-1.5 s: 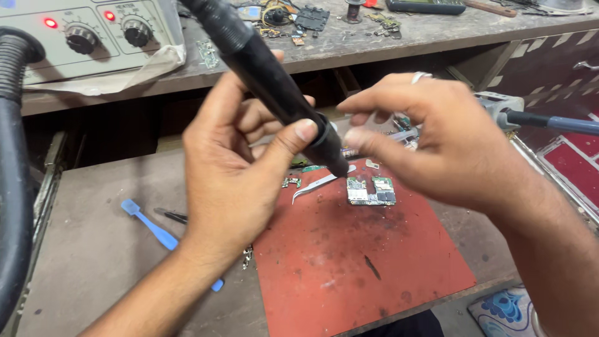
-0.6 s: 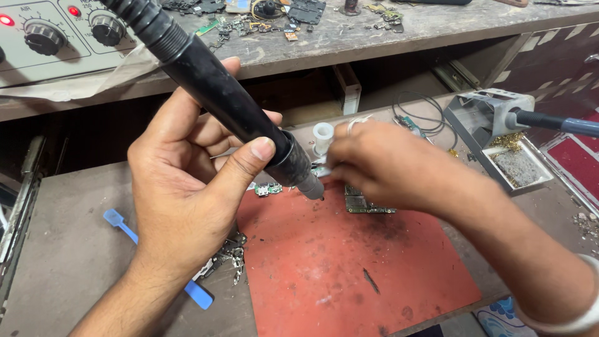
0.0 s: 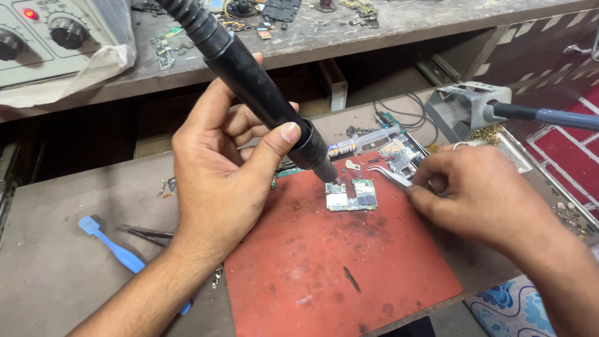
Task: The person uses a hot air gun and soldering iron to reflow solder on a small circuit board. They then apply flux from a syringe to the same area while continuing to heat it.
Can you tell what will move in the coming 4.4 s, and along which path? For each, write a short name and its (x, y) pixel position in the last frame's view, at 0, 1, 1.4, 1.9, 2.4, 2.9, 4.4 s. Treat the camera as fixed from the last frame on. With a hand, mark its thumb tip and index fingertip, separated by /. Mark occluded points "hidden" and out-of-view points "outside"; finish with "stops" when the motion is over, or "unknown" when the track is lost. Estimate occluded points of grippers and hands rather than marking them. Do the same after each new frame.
curved silver tweezers: (404, 183) (420, 196) stops
flux paste syringe: (363, 143) (372, 144) (445, 117) (423, 129) (400, 110) (408, 113) (408, 143)
left hand: (293, 131)/(256, 58) (290, 129)/(251, 54) (289, 125)/(247, 51) (286, 128)/(244, 53) (287, 129)/(245, 54) (292, 133)/(251, 59) (286, 134)/(249, 66)
right hand: (415, 190)/(421, 183) (388, 157)/(375, 136) (460, 130)/(449, 107) (431, 143)/(430, 127) (384, 115)/(386, 57) (391, 116)/(451, 36) (398, 154)/(468, 89)

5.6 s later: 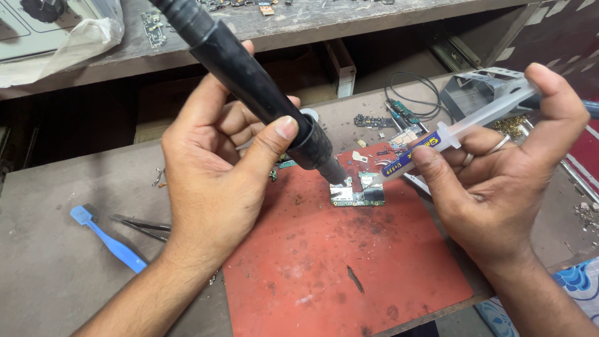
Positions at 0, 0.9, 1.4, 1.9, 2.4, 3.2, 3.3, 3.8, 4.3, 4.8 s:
black hot air gun: (260, 95) (275, 102) (273, 103) (273, 104) (270, 101) (276, 106) (280, 109) (276, 107) (277, 108) (272, 104)
flux paste syringe: (446, 137) (435, 143) (433, 143) (431, 144) (458, 139) (439, 155) (439, 155) (435, 157) (445, 156) (451, 153)
left hand: (290, 123)/(248, 46) (305, 133)/(267, 58) (305, 136)/(266, 59) (302, 138)/(265, 62) (300, 134)/(262, 57) (307, 139)/(269, 58) (308, 144)/(271, 65) (306, 142)/(268, 62) (306, 144)/(269, 62) (301, 137)/(264, 57)
right hand: (431, 148)/(531, 83) (414, 155)/(512, 93) (413, 156)/(509, 98) (412, 157)/(507, 99) (438, 152)/(553, 99) (419, 165)/(524, 106) (420, 166)/(522, 110) (414, 168)/(515, 118) (422, 168)/(526, 111) (433, 166)/(543, 117)

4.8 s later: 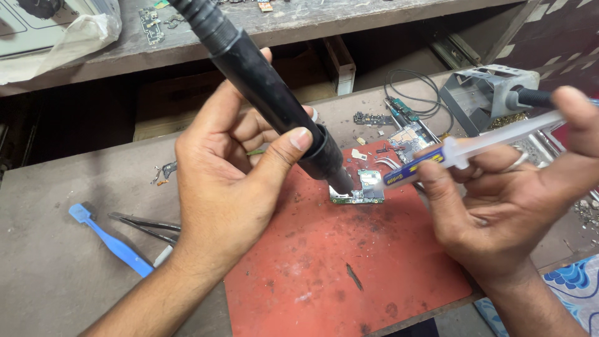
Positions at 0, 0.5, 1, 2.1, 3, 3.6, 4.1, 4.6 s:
black hot air gun: (272, 102) (244, 82) (259, 91) (263, 95) (244, 77) (245, 78) (243, 77) (232, 76)
curved silver tweezers: (390, 164) (390, 164) (390, 164) (390, 164) (390, 164) (390, 164) (390, 164) (404, 176)
flux paste syringe: (454, 153) (441, 149) (432, 155) (427, 158) (513, 69) (353, 111) (343, 133) (339, 144)
left hand: (302, 135)/(265, 54) (275, 113)/(233, 29) (290, 125)/(250, 43) (293, 129)/(254, 47) (281, 110)/(234, 25) (279, 114)/(234, 24) (276, 114)/(232, 24) (270, 110)/(221, 27)
right hand: (435, 166)/(548, 116) (423, 159)/(532, 106) (414, 165)/(519, 112) (409, 167)/(512, 115) (485, 77)/(493, 58) (358, 126)/(333, 102) (358, 138)/(328, 126) (405, 184)/(415, 170)

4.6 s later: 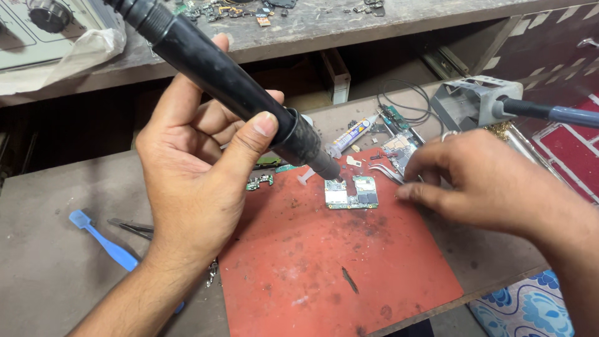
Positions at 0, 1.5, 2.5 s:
black hot air gun: (232, 87) (216, 83) (217, 84)
curved silver tweezers: (399, 182) (385, 163) (381, 166)
left hand: (268, 119)/(222, 41) (252, 115)/(203, 44) (253, 114)/(207, 41)
right hand: (400, 190)/(409, 176) (403, 167)/(398, 156) (393, 171)/(389, 162)

